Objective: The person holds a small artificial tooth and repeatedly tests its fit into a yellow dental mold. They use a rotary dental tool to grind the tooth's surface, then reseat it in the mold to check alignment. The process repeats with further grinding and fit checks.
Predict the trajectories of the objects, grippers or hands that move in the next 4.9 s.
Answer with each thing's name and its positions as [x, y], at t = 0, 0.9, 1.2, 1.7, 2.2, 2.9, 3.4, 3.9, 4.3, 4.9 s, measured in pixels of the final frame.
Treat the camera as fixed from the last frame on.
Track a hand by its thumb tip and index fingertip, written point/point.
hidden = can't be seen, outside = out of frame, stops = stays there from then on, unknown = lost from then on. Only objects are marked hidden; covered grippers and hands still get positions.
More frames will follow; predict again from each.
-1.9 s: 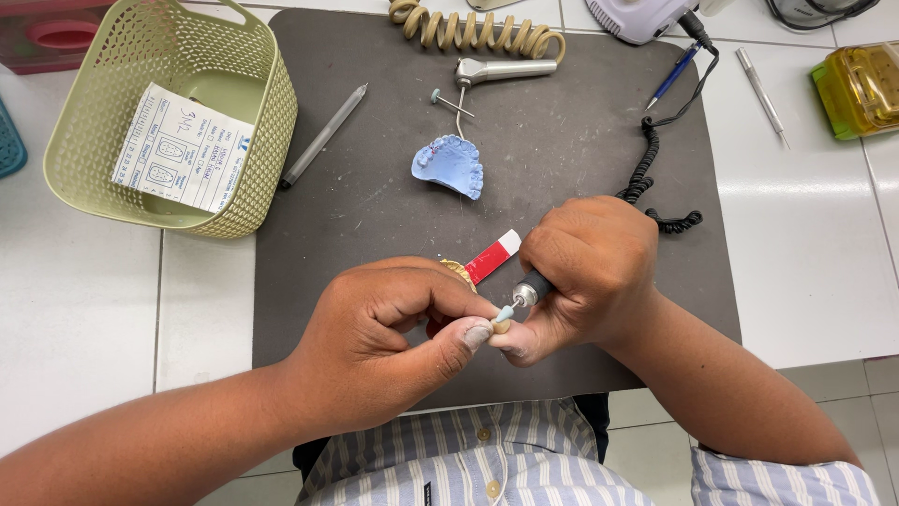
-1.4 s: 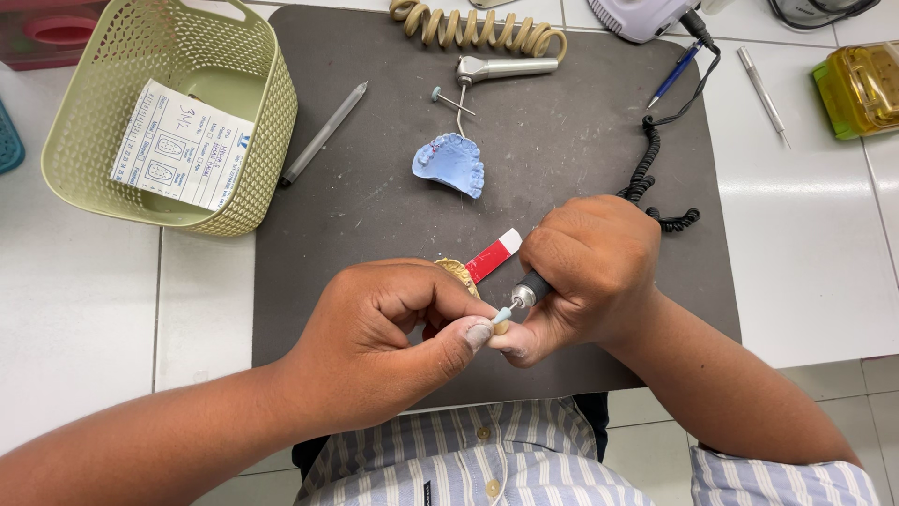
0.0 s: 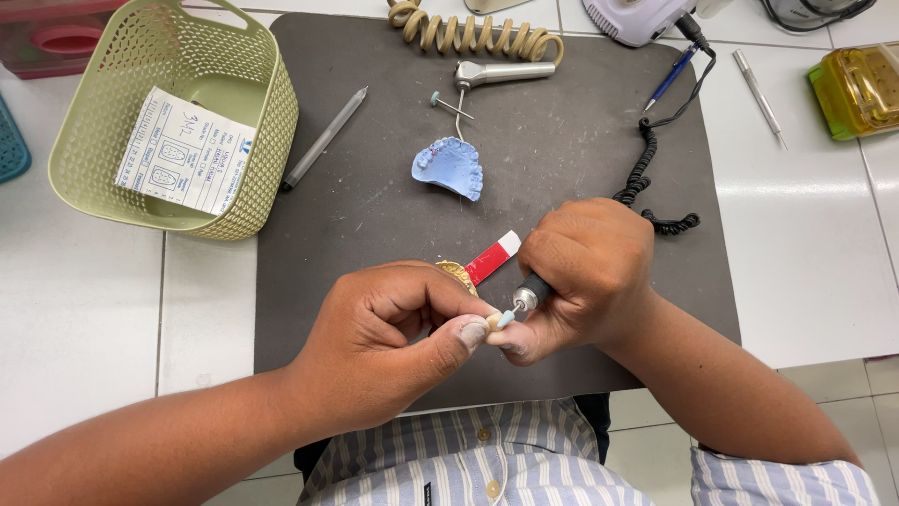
left hand: [474, 332]/[487, 332] [478, 334]/[487, 330] [474, 325]/[489, 322] [473, 315]/[491, 312] [473, 325]/[479, 332] [472, 322]/[482, 329] [468, 322]/[478, 325] [469, 317]/[478, 321] [468, 319]/[480, 319] [468, 324]/[478, 327]
right hand: [480, 337]/[542, 275] [480, 341]/[545, 277] [482, 327]/[549, 274] [474, 317]/[549, 271] [466, 332]/[549, 275] [469, 332]/[550, 276] [469, 322]/[547, 274] [469, 322]/[542, 271] [469, 319]/[541, 268] [466, 332]/[541, 274]

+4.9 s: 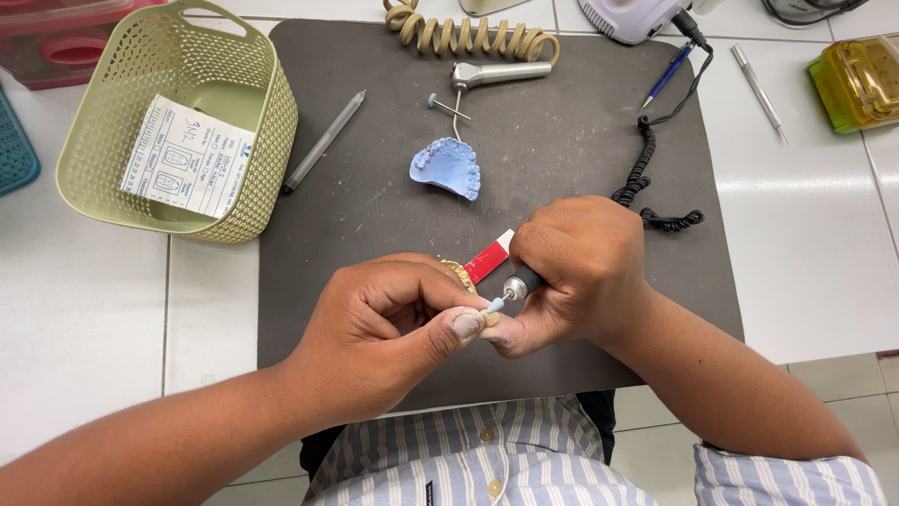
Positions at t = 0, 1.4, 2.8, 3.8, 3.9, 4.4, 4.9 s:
small artificial tooth: [490, 319] [487, 316] [454, 248] hidden hidden [467, 291] [475, 293]
black rotary dental tool: [530, 278] [527, 275] [559, 173] [573, 198] stops
left hand: [469, 322]/[479, 325] [467, 322]/[473, 325] [440, 260]/[441, 254] [454, 292]/[463, 288] [459, 300]/[466, 292] [458, 308]/[462, 295] [460, 305]/[469, 303]
right hand: [467, 330]/[541, 271] [465, 327]/[535, 270] [534, 174]/[556, 133] [466, 286]/[466, 267] [474, 289]/[470, 274] [471, 301]/[484, 279] [481, 305]/[485, 279]

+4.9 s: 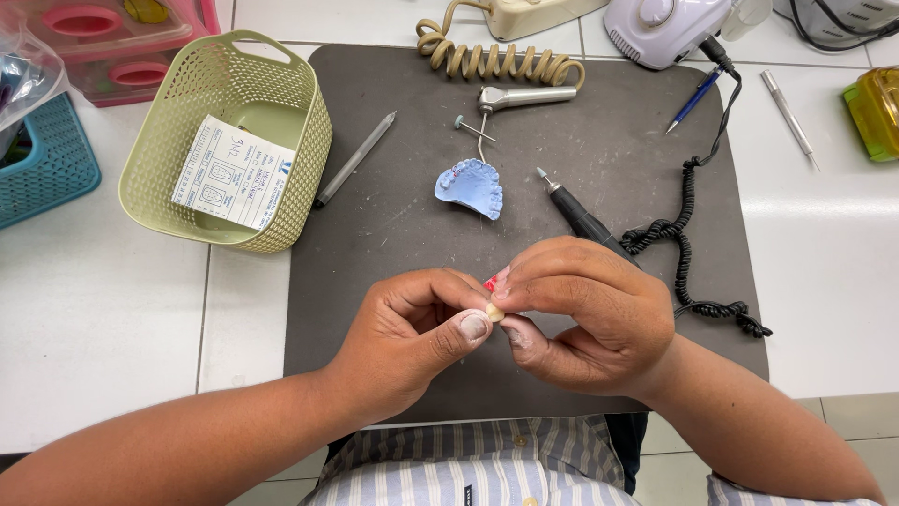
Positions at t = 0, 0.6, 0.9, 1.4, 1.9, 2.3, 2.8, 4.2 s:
small artificial tooth: [494, 312] [496, 305] [493, 307] [510, 295] [553, 262] [528, 264] [544, 318] [516, 296]
yellow dental mold: [479, 298] [479, 298] [479, 298] [458, 302] [450, 282] [444, 286] [476, 288] [495, 297]
left hand: [479, 323]/[488, 321] [480, 318]/[491, 314] [473, 314]/[486, 315] [465, 314]/[479, 280] [461, 292]/[439, 264] [460, 287]/[474, 255] [463, 285]/[484, 244] [488, 338]/[498, 280]
right hand: [500, 324]/[505, 300] [498, 322]/[503, 295] [498, 322]/[500, 295] [510, 302]/[521, 280] [545, 271]/[572, 250] [524, 275]/[545, 256] [537, 331]/[562, 301] [529, 316]/[522, 255]

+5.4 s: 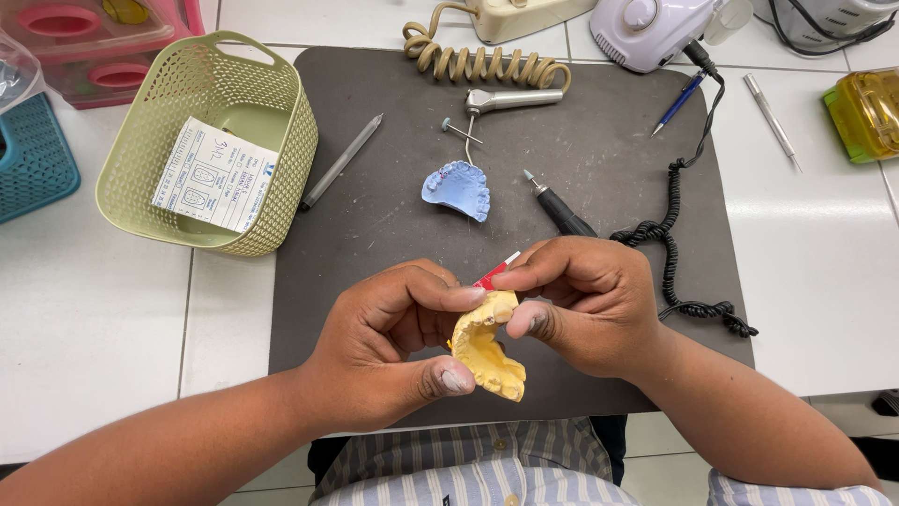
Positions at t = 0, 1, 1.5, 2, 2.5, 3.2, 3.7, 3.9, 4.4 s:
small artificial tooth: [501, 315] [504, 321] [513, 323] [512, 329] [507, 340] [510, 323] [509, 317] [506, 295] [457, 293]
yellow dental mold: [485, 344] [488, 353] [489, 332] [485, 339] [483, 349] [489, 346] [487, 348] [478, 311] [445, 298]
left hand: [462, 379]/[480, 304] [462, 390]/[487, 306] [473, 375]/[484, 302] [482, 406]/[477, 316] [490, 410]/[480, 324] [473, 386]/[490, 307] [463, 370]/[490, 304] [454, 334]/[484, 276] [444, 248]/[478, 271]
right hand: [521, 326]/[505, 288] [525, 334]/[510, 295] [528, 338]/[520, 294] [522, 336]/[505, 292] [519, 349]/[513, 302] [534, 346]/[534, 291] [537, 349]/[535, 292] [517, 323]/[531, 271] [479, 331]/[487, 311]

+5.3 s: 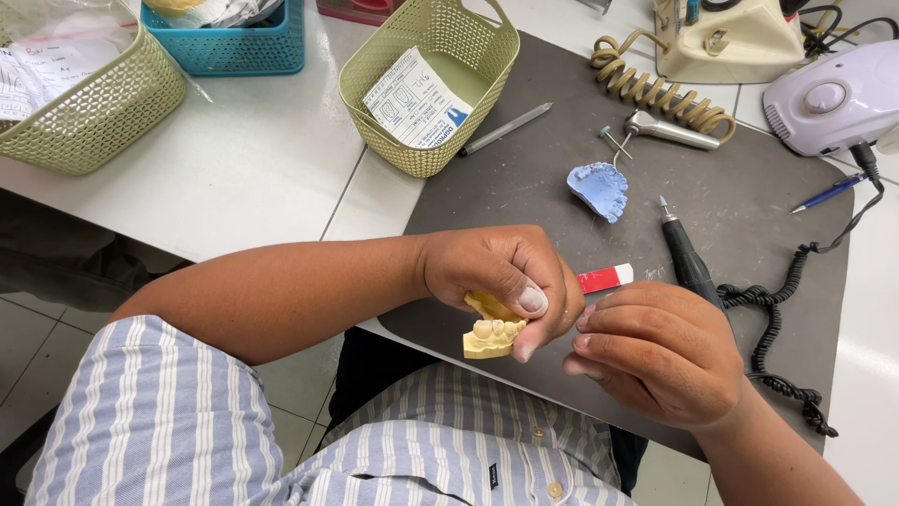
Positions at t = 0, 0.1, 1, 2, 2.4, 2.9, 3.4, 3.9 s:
small artificial tooth: [483, 329] [482, 331] [589, 286] [600, 296] [599, 314] [603, 312] [587, 307] [582, 298]
yellow dental mold: [492, 325] [492, 327] [567, 274] [581, 310] [584, 312] [583, 315] [570, 307] [562, 298]
left hand: [534, 307]/[511, 352] [532, 311]/[509, 355] [557, 278]/[563, 260] [561, 366]/[561, 292] [571, 373]/[563, 320] [568, 370]/[564, 307] [560, 314]/[563, 282] [566, 299]/[567, 271]
right hand: [558, 364]/[581, 339] [558, 364]/[581, 339] [592, 308]/[616, 291] [606, 304]/[623, 289] [613, 319]/[626, 303] [609, 328]/[621, 304] [597, 326]/[611, 289] [586, 320]/[606, 289]

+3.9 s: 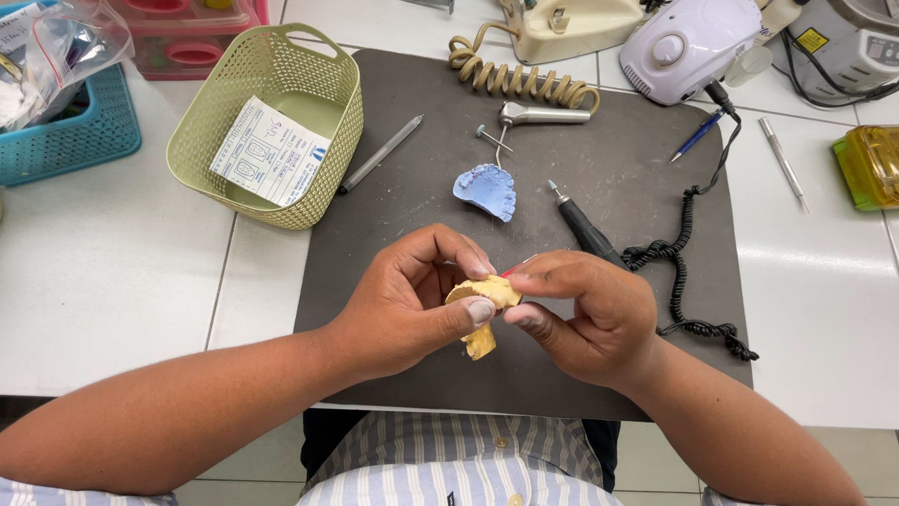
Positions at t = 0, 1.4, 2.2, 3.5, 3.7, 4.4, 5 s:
small artificial tooth: [500, 301] [486, 287] [487, 300] hidden hidden hidden hidden
yellow dental mold: [482, 306] [462, 299] [464, 307] [486, 314] [485, 317] [476, 270] [490, 242]
left hand: [484, 308]/[479, 278] [472, 281]/[492, 286] [466, 301]/[496, 299] [496, 309]/[488, 281] [496, 316]/[491, 285] [474, 251]/[476, 232] [476, 236]/[483, 215]
right hand: [511, 320]/[520, 285] [489, 326]/[503, 283] [486, 343]/[502, 300] [498, 317]/[516, 286] [497, 321]/[513, 289] [505, 262]/[503, 225] [513, 224]/[501, 199]

